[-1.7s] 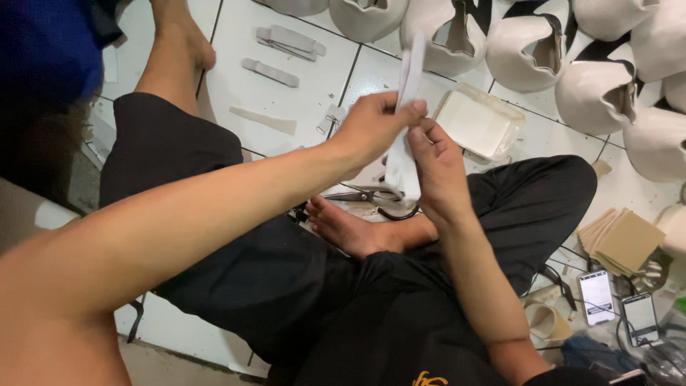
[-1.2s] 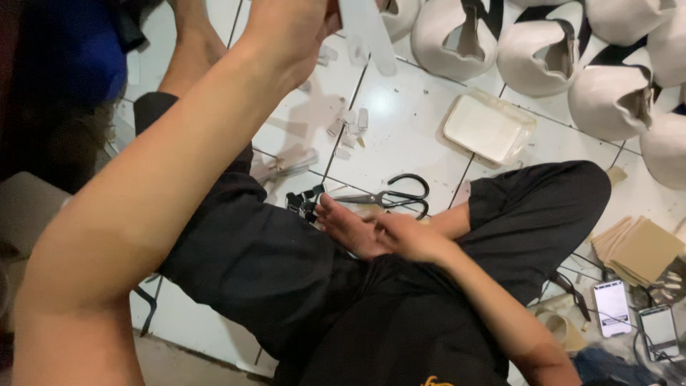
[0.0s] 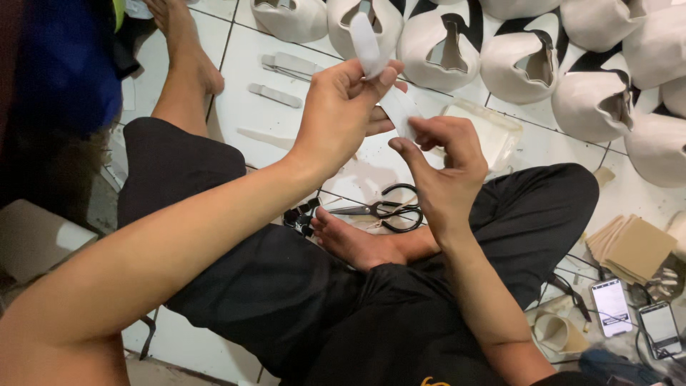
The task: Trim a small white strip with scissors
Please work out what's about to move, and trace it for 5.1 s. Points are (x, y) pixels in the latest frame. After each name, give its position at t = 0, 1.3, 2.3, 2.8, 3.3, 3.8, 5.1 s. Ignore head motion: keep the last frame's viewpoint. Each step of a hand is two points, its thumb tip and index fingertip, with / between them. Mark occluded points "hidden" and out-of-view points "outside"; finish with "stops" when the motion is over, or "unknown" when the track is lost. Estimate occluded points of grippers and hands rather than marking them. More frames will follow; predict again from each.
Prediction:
long white strip: (366, 45) (382, 96) (381, 96) (358, 97) (381, 140) (366, 126) (432, 146)
long white strip: (398, 109) (400, 114) (410, 139) (394, 163) (411, 166) stops
left hand: (392, 70)/(402, 72) (387, 122)/(386, 141) (375, 108)/(380, 124) (363, 109)/(351, 117) (377, 150)/(357, 159) (346, 116)/(313, 122) (380, 74)/(398, 81)
right hand: (395, 136)/(415, 120) (411, 97)/(401, 107) (412, 144)/(403, 135) (391, 180)/(407, 177) (380, 96)/(369, 104) (352, 136)/(361, 138) (457, 108)/(398, 101)

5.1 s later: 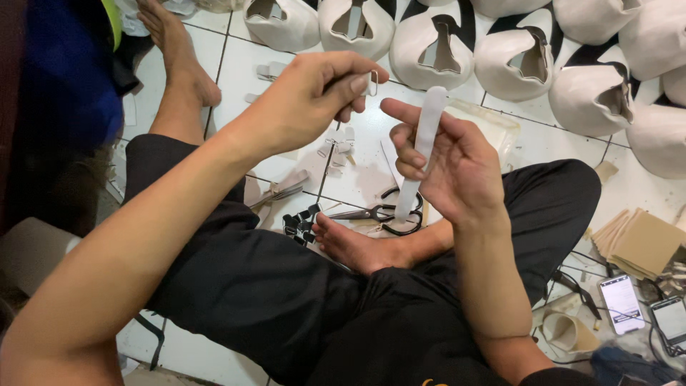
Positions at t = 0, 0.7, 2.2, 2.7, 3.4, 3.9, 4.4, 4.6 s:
long white strip: (421, 150) (419, 99) (441, 133) (421, 126) (418, 123) (407, 112) (405, 89) (394, 86)
small white tab with metal ring: (372, 83) (389, 117) (367, 93) (381, 99) (385, 112) (385, 101) (383, 86) (377, 75)
left hand: (365, 82)/(384, 89) (388, 115)/(385, 125) (363, 82)/(378, 88) (382, 103)/(380, 111) (385, 115)/(392, 112) (384, 108)/(387, 103) (387, 92)/(386, 81) (378, 74)/(378, 67)
right hand: (444, 112)/(386, 108) (421, 108)/(428, 120) (424, 106)/(429, 114) (401, 108)/(408, 109) (392, 118)/(400, 107) (393, 121)/(401, 87) (394, 94)/(400, 83) (393, 101)/(391, 68)

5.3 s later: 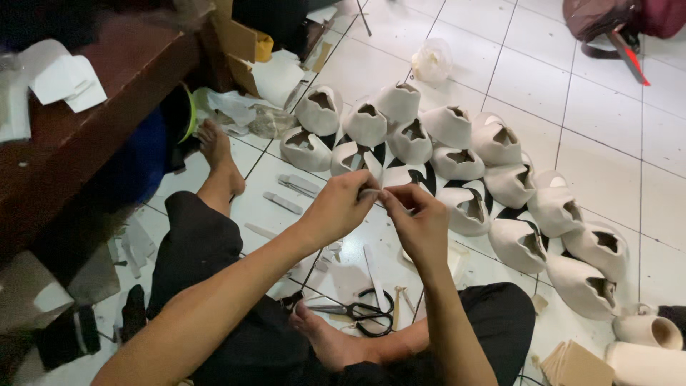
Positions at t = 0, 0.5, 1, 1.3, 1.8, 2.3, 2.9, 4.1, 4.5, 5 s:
long white strip: (382, 193) (396, 227) (413, 205) (413, 202) (412, 204) (414, 208) (408, 208) (406, 217) (415, 225) (422, 228)
small white tab with metal ring: (370, 192) (376, 210) (372, 185) (371, 191) (375, 199) (376, 197) (371, 196) (372, 206) (376, 209) (380, 217)
left hand: (377, 196)/(377, 192) (382, 212)/(390, 213) (385, 191)/(385, 185) (384, 201)/(379, 189) (380, 203)/(376, 196) (383, 201)/(386, 196) (380, 199)/(376, 195) (380, 209)/(379, 206) (384, 213)/(387, 210) (386, 223)/(389, 217)
right hand: (383, 193)/(384, 189) (391, 218)/(408, 191) (419, 210)/(447, 209) (465, 219)/(416, 201) (425, 211)/(427, 205) (433, 212)/(429, 206) (412, 214)/(420, 207) (421, 222)/(429, 222) (431, 235)/(441, 229) (440, 239)/(452, 236)

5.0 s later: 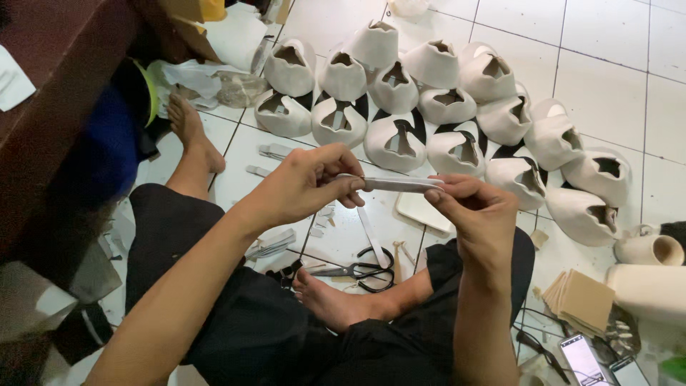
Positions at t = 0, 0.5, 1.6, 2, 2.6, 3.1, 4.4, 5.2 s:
long white strip: (403, 184) (398, 182) (400, 181) (356, 211) (372, 181) (286, 174) hidden hidden
long white strip: (372, 236) (372, 236) (372, 236) (372, 236) (372, 236) (372, 236) (372, 236) (363, 214)
small white tab with metal ring: (354, 179) (353, 177) (389, 178) (340, 206) (357, 180) hidden hidden hidden
left hand: (360, 185)/(364, 178) (359, 182)/(363, 177) (317, 154)/(319, 160) (348, 210)/(358, 211) (304, 150)/(304, 143) (293, 144)/(293, 132) (301, 151)/(305, 132) (325, 162)/(319, 149)
right hand: (425, 193)/(438, 188) (424, 187)/(439, 187) (399, 190)/(393, 199) (357, 207)/(354, 222) (376, 178)/(377, 185) (289, 166)/(288, 167) (295, 179)/(297, 187) (364, 227)/(369, 219)

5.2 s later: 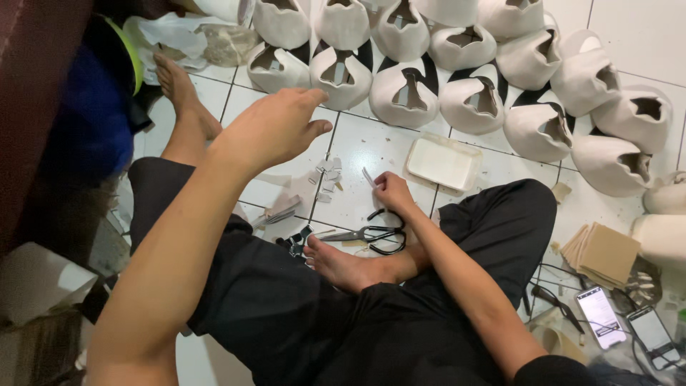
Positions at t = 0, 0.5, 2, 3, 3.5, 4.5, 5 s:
long white strip: (371, 180) (332, 134) (343, 86) (356, 87) (410, 91) (392, 132) (385, 130)
small white tab with metal ring: hidden hidden (380, 106) (352, 144) (341, 110) (349, 105) (351, 103)
left hand: (324, 126)/(317, 111) (337, 129)/(331, 128) (347, 93)/(357, 87) (353, 130)/(369, 131) (335, 118)/(347, 107) (350, 109)/(347, 101) (351, 106)/(350, 100)
right hand: (373, 191)/(378, 182) (329, 142)/(334, 139) (384, 116)/(391, 108) (370, 122)/(359, 143) (441, 99)/(395, 91) (381, 132)/(400, 132) (382, 129)/(395, 132)

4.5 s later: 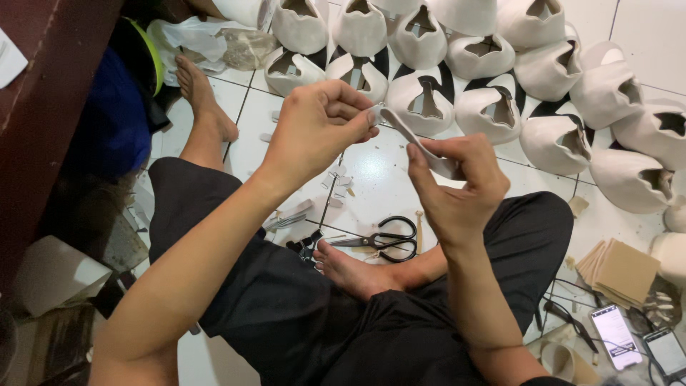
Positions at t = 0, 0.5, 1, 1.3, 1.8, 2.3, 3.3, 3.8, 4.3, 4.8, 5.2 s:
long white strip: (420, 145) (414, 142) (391, 135) (405, 143) (400, 143) (421, 142) (443, 139) (446, 140) (411, 164) (382, 156) (370, 145)
small white tab with metal ring: (373, 114) (376, 112) (367, 128) (376, 137) (361, 126) (365, 124) (381, 140) (387, 140) (373, 143) (364, 141) (338, 123)
left hand: (374, 118)/(371, 110) (376, 116)/(375, 109) (370, 131)/(375, 125) (374, 140)/(381, 132) (381, 133)/(384, 122) (378, 129)/(385, 122) (390, 146)/(397, 136) (399, 144)/(401, 139) (383, 154)/(388, 148) (367, 144)/(368, 154) (345, 124)/(336, 140)
right hand: (405, 142)/(425, 143) (406, 139)/(419, 143) (398, 148)/(388, 116) (385, 143)/(395, 131) (392, 160)/(401, 127) (438, 150)/(434, 139) (469, 144)/(477, 151) (480, 135)/(508, 144) (401, 169)/(392, 148) (384, 155)/(385, 170) (383, 149)/(390, 170)

